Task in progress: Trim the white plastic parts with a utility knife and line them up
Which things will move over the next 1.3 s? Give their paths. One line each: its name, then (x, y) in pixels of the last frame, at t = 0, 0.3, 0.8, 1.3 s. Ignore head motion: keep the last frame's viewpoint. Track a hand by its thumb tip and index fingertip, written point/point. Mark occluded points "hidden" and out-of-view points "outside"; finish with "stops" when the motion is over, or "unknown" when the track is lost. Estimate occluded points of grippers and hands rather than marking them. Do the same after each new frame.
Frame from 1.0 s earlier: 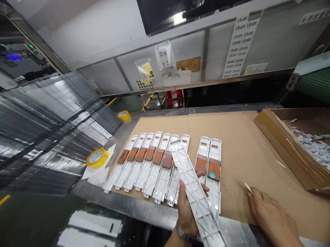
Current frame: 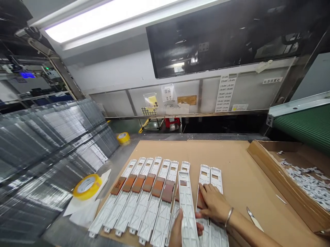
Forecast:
long white ribbed plastic part: (188, 216) (202, 215) (203, 220) (204, 226)
taped red-orange block: (201, 199) (206, 200) (206, 196) (209, 197)
left hand: (180, 209)/(199, 218) (194, 213)/(211, 220) unknown
right hand: (202, 209)/(199, 183) (211, 212)/(202, 190) (212, 211)/(204, 193) (214, 211)/(200, 185)

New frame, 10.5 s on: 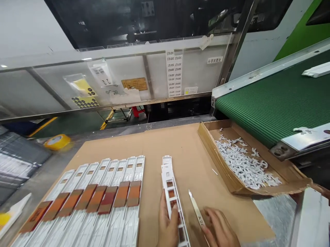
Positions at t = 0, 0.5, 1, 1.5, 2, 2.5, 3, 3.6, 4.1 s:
cream-handled utility knife: (199, 214) (223, 201) (202, 197) (199, 196) (198, 196) (198, 194) (194, 184) (192, 180) (196, 197)
white plastic part with square cutouts: (173, 202) (196, 208) (192, 210) stops
left hand: (173, 202)/(164, 191) (193, 226)/(188, 202) (207, 231)/(196, 209) (201, 230)/(195, 212) (200, 230)/(196, 212) (201, 229)/(196, 213) (198, 228)/(196, 213) (200, 229)/(196, 213) (203, 229)/(196, 213)
right hand: (201, 226)/(200, 207) (225, 209)/(222, 202) (207, 201)/(202, 195) (201, 199)/(202, 197) (200, 197)/(201, 196) (199, 194)/(200, 193) (191, 182)/(199, 185) (192, 178)/(196, 178) (196, 196)/(191, 189)

